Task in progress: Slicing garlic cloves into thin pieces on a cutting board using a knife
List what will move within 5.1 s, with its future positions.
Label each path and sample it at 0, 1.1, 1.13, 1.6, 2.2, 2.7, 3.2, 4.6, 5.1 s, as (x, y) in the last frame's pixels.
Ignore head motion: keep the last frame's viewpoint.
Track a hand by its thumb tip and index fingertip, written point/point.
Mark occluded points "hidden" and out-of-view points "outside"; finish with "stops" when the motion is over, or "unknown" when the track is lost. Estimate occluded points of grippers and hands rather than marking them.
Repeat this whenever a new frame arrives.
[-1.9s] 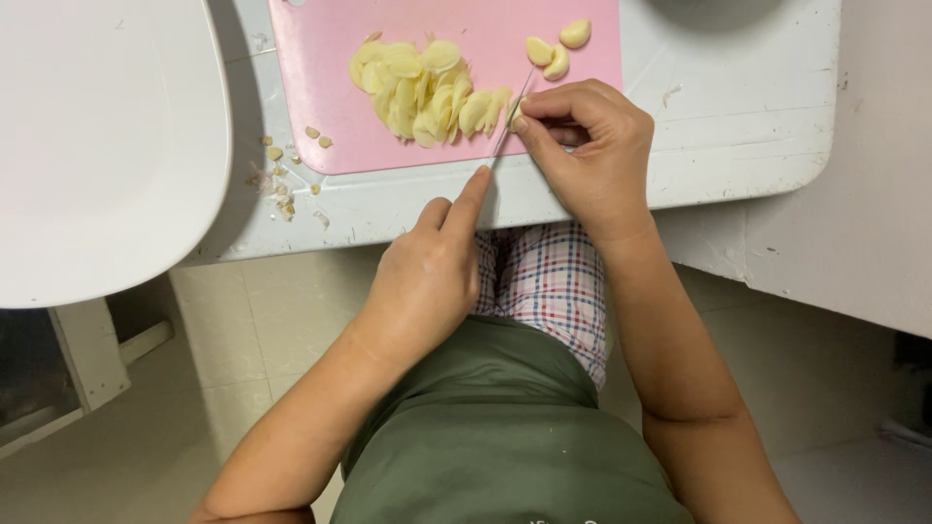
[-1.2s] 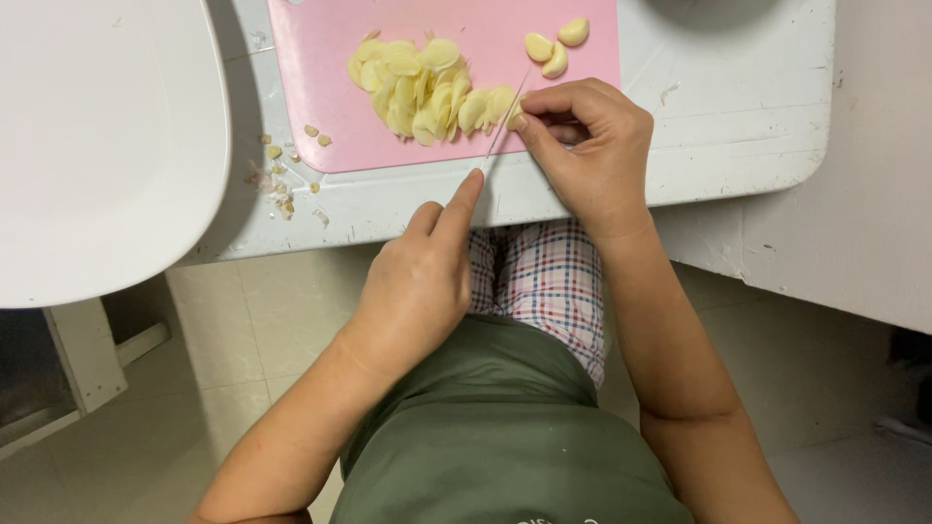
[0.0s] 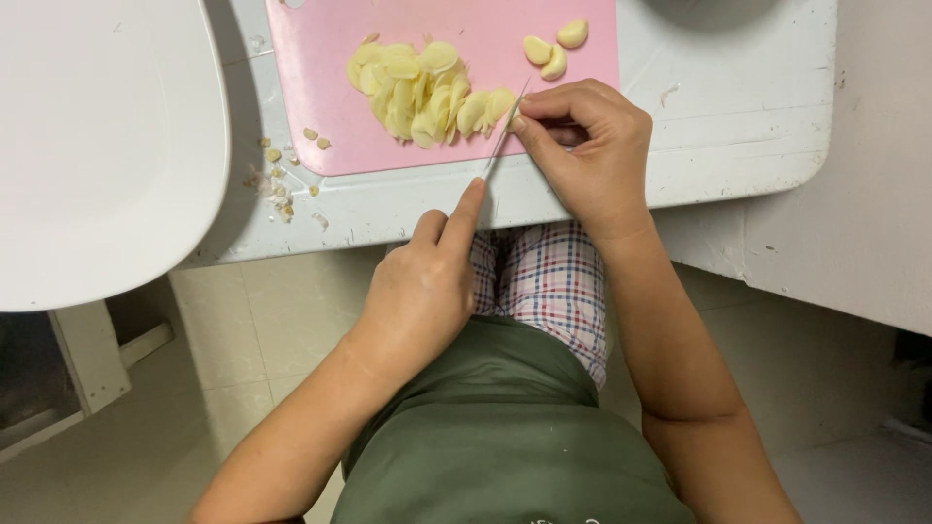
left hand: (453, 268)/(473, 185) (461, 251)/(477, 171) (461, 251)/(477, 173) (461, 253)/(476, 180) (457, 261)/(474, 181) (469, 243)/(482, 165) (455, 255)/(475, 177) (458, 261)/(475, 181) (464, 240)/(478, 163)

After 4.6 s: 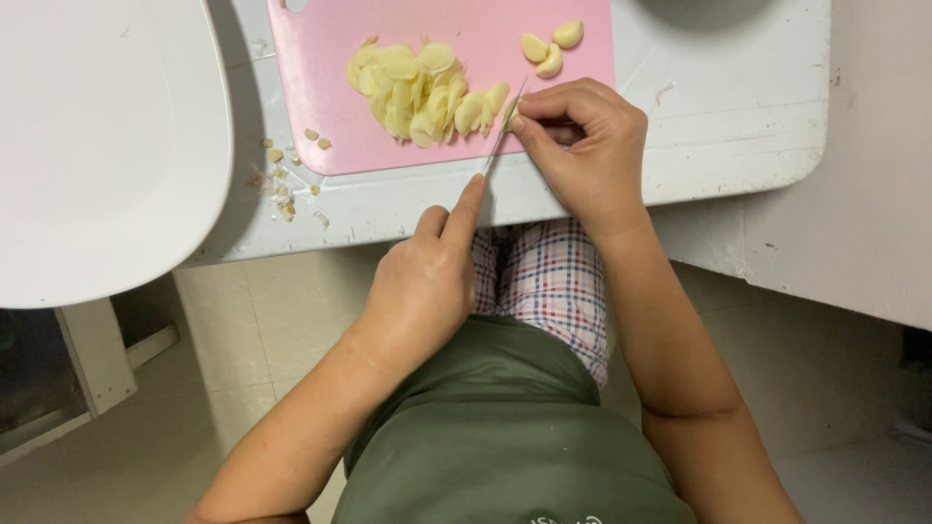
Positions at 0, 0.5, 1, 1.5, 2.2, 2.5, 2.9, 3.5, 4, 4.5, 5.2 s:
left hand: (457, 259)/(474, 180) (463, 238)/(477, 162) (453, 257)/(470, 179) (458, 257)/(475, 178) (457, 260)/(474, 181) (456, 264)/(472, 184) (466, 250)/(476, 167) (454, 257)/(472, 180) (463, 242)/(480, 165) (456, 256)/(475, 175) (465, 236)/(482, 153)

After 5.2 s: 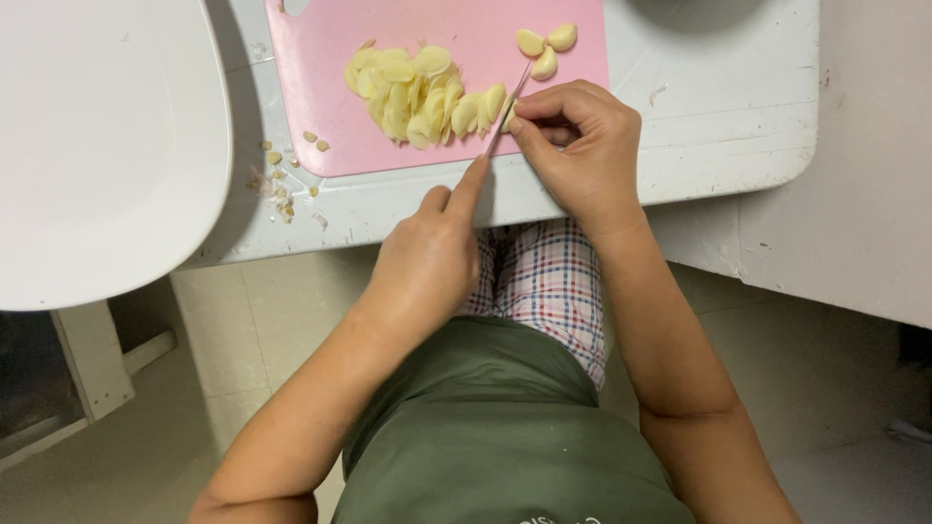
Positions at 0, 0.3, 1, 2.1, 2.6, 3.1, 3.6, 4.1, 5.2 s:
small paring knife: (498, 130) (494, 144) (495, 145) (491, 143) (491, 150) (493, 146) (496, 143) (504, 125) (491, 152)
left hand: (462, 236)/(479, 153) (454, 252)/(472, 175) (457, 253)/(472, 177) (454, 244)/(469, 169) (451, 254)/(468, 182) (452, 255)/(470, 178) (459, 255)/(474, 175) (471, 229)/(483, 152) (452, 265)/(469, 185)

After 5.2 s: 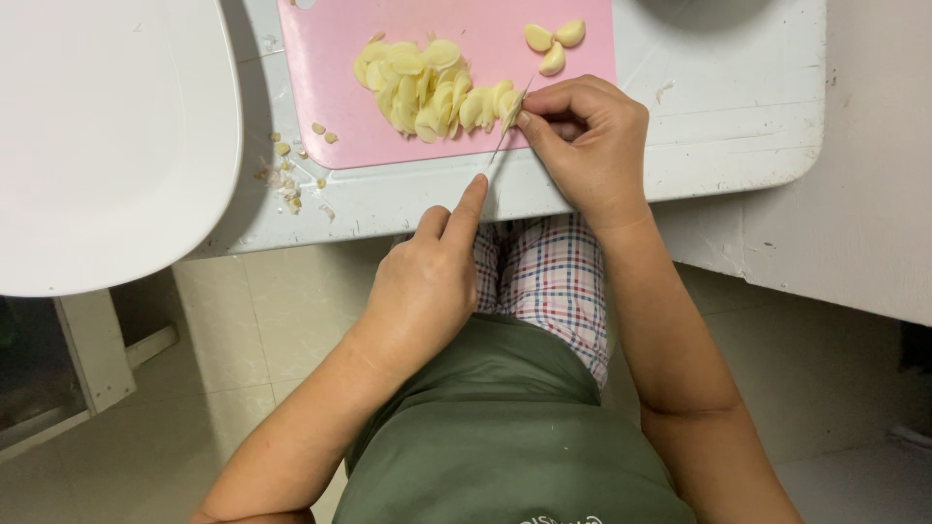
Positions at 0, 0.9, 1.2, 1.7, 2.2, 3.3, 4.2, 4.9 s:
small paring knife: (498, 147) (504, 140) (502, 143) (502, 143) (495, 140) (502, 145) (512, 125) (497, 139)
left hand: (458, 260)/(475, 180) (466, 248)/(482, 171) (467, 252)/(483, 174) (468, 252)/(482, 172) (455, 239)/(472, 169) (460, 250)/(479, 178) (478, 233)/(493, 155) (459, 243)/(474, 166)

